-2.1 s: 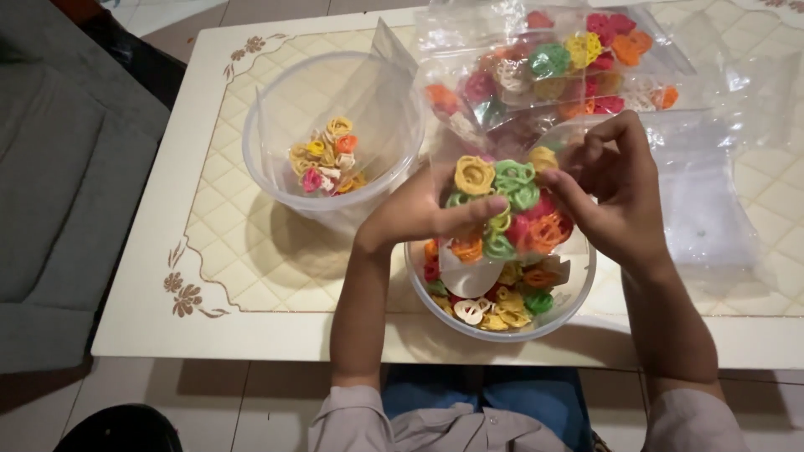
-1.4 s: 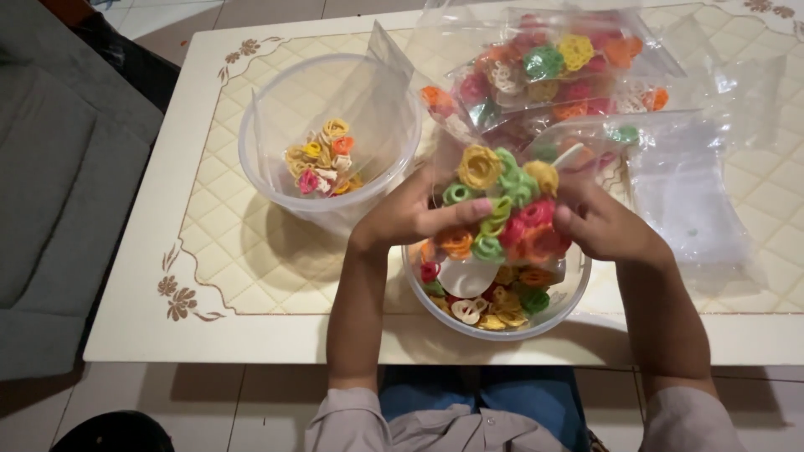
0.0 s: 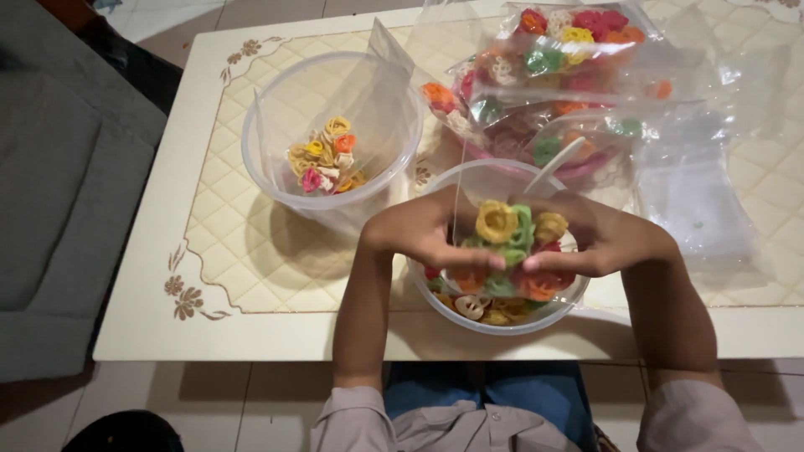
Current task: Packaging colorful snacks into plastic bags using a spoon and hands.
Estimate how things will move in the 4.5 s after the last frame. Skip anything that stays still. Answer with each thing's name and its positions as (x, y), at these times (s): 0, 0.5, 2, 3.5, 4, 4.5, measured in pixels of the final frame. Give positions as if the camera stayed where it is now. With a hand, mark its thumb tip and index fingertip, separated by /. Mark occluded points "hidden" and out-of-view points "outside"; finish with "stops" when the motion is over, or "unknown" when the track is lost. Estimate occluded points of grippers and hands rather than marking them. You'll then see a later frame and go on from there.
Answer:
clear plastic bag filled with colorful snacks: (518, 220) (514, 211) (537, 262) (542, 262) (542, 289) (532, 256)
left hand: (500, 275)/(498, 266) (503, 233)/(511, 230) (543, 271)/(550, 245) (502, 264)/(504, 264) (521, 283)/(510, 290) (471, 254)/(468, 268)
right hand: (523, 270)/(497, 240) (521, 214)/(522, 227) (576, 257)/(569, 241) (546, 269)/(544, 254) (542, 284)/(535, 271) (536, 245)/(533, 233)

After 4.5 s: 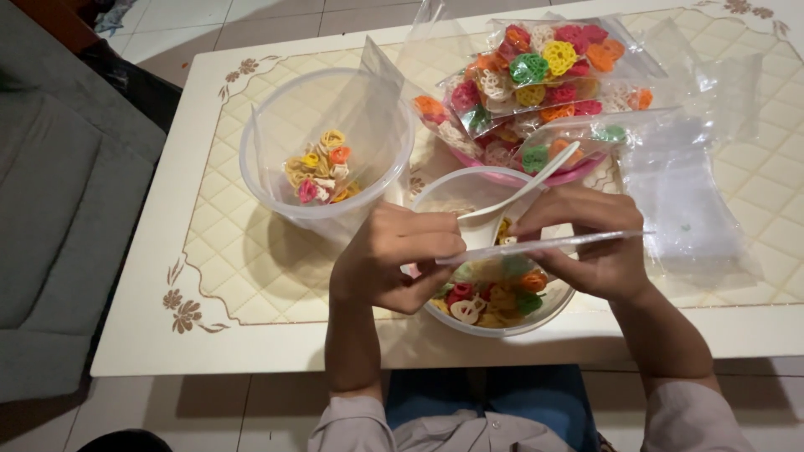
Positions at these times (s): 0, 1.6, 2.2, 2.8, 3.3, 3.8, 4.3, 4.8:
clear plastic bag filled with colorful snacks: (515, 257) (335, 106) (341, 108) (338, 110) (320, 131) stops
clear plastic zip bag: hidden hidden (677, 184) (770, 128) (661, 172) (560, 160) (557, 125) (572, 126)
left hand: (460, 258)/(459, 272) (383, 134)/(343, 113) (381, 128)/(343, 102) (380, 122)/(320, 84) (511, 205)/(513, 162) (464, 166)/(454, 176) (523, 203)/(509, 196) (528, 206)/(497, 197)
right hand: (522, 249)/(519, 238) outside/(769, 77) (667, 171)/(714, 149) (780, 139)/outside (717, 204)/(696, 178) (596, 185)/(643, 182) (502, 228)/(509, 173) (504, 212)/(510, 208)

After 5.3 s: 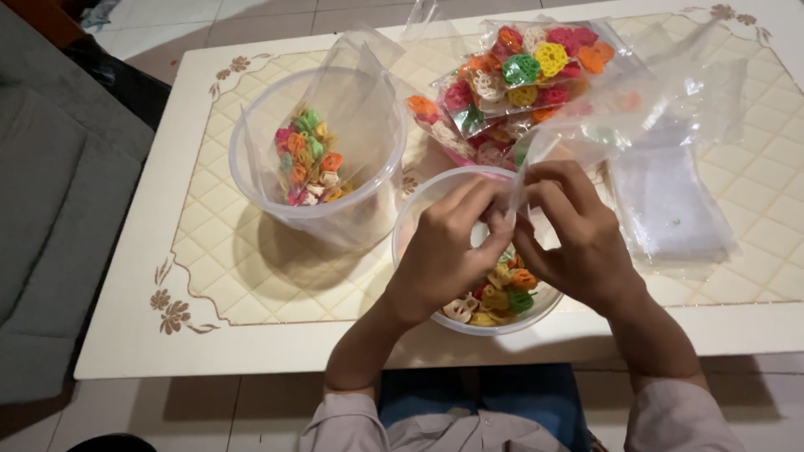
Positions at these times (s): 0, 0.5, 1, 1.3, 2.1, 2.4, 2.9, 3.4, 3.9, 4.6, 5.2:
clear plastic zip bag: (584, 132) (553, 118) (555, 205) (509, 149) (503, 137) (507, 137) (493, 125) (493, 137) (501, 196) (474, 186) (464, 192)
large white plastic spoon: (479, 232) (479, 232) (479, 232) (479, 232) (479, 232) (479, 232) (479, 232) (479, 232) (479, 232) (476, 236) (507, 199)
left hand: (504, 211)/(509, 205) (495, 222)/(496, 216) (428, 162)/(458, 128) (405, 163)/(426, 142) (383, 149)/(403, 131) (384, 151)/(403, 131) (381, 153)/(399, 127) (368, 163)/(390, 131) (488, 254)/(450, 132) (478, 234)/(445, 124) (473, 233)/(448, 133)
right hand: (519, 207)/(527, 208) (529, 180)/(539, 193) (617, 216)/(635, 188) (594, 158)/(623, 185) (583, 140)/(608, 152) (581, 138)/(601, 162) (553, 166)/(544, 155) (539, 158)/(539, 134) (514, 214)/(513, 194) (533, 160)/(520, 144) (544, 210)/(548, 188)

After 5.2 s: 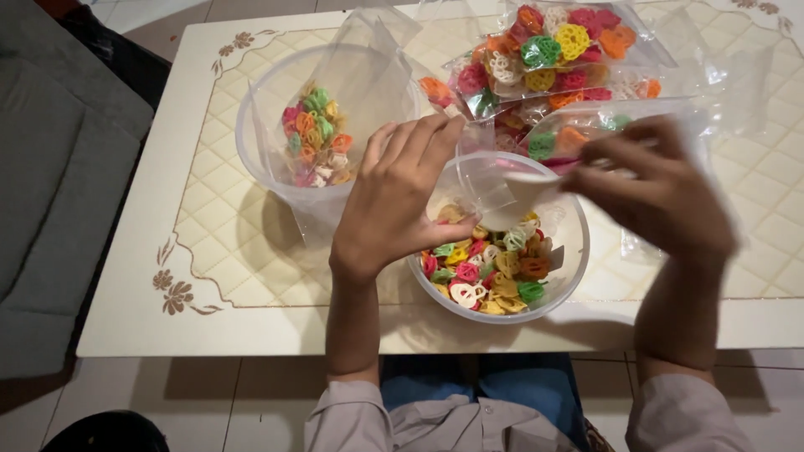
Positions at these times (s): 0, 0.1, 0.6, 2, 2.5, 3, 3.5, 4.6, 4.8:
clear plastic zip bag: (477, 182) (478, 179) (447, 181) (469, 177) (457, 178) (461, 176) (455, 178) (458, 165) (445, 159)
large white plastic spoon: (528, 191) (508, 196) (509, 200) (613, 147) (560, 144) (500, 202) (499, 211) (609, 126) (608, 165)
left hand: (484, 224)/(464, 120) (484, 220)/(464, 120) (467, 214)/(447, 123) (487, 226)/(462, 122) (471, 219)/(448, 124) (473, 221)/(445, 120) (468, 222)/(442, 119) (488, 203)/(443, 104) (479, 197)/(423, 95)
right hand: (557, 203)/(563, 180) (531, 205)/(536, 184) (567, 161)/(575, 150) (787, 124)/(784, 120) (667, 107)/(688, 108) (523, 203)/(529, 185) (542, 165)/(552, 156) (738, 164)/(756, 169) (681, 168)/(697, 173)

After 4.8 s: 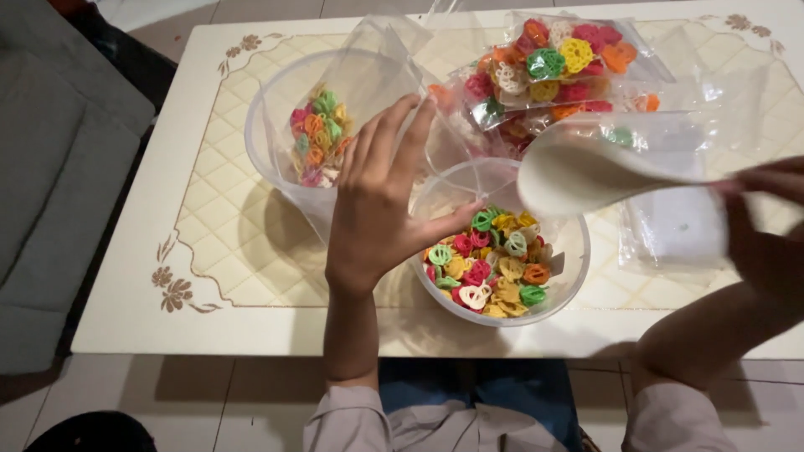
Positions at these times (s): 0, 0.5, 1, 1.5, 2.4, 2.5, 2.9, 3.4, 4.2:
clear plastic zip bag: (452, 166) (459, 174) (477, 185) (459, 173) (460, 178) (459, 178) (453, 182) (468, 188) (469, 192)
large white plastic spoon: (609, 177) (523, 225) (612, 142) (585, 191) (530, 188) (530, 184) (549, 183) (532, 198) (506, 222)
left hand: (484, 204)/(433, 103) (487, 210)/(446, 112) (495, 227)/(466, 131) (486, 212)/(444, 113) (484, 217)/(442, 115) (485, 218)/(442, 115) (481, 219)/(438, 118) (490, 226)/(454, 131) (494, 235)/(462, 129)
right hand: (679, 182)/(694, 188) (577, 174)/(582, 168) (748, 118)/(754, 132) (663, 195)/(673, 201) (598, 148)/(621, 146) (606, 144)/(627, 139) (636, 138)/(655, 132) unknown

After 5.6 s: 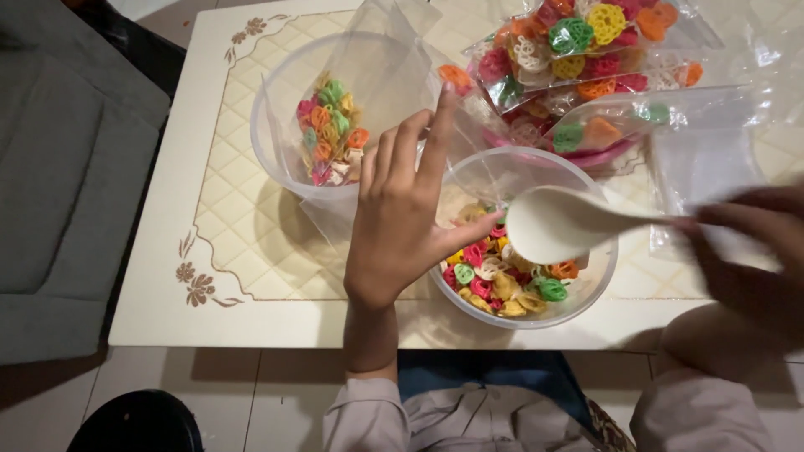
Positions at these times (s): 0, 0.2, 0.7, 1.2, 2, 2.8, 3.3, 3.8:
clear plastic zip bag: (470, 169) (474, 174) (477, 177) (492, 187) (475, 187) (473, 188) (486, 191) (481, 193)
large white plastic spoon: (584, 222) (518, 218) (563, 190) (601, 154) (519, 224) (564, 172) (611, 151) (611, 188)
left hand: (512, 214)/(450, 96) (509, 216)/(454, 99) (511, 215)/(455, 96) (526, 226)/(474, 104) (513, 227)/(451, 103) (511, 227)/(449, 105) (517, 231)/(465, 116) (530, 243)/(443, 113)
right hand: (625, 201)/(655, 209) (544, 192)/(555, 195) (638, 135)/(667, 125) (770, 172)/(769, 181) (551, 177)/(566, 169) (654, 123)/(686, 117) (801, 145)/(782, 163) (773, 165)/(778, 184)

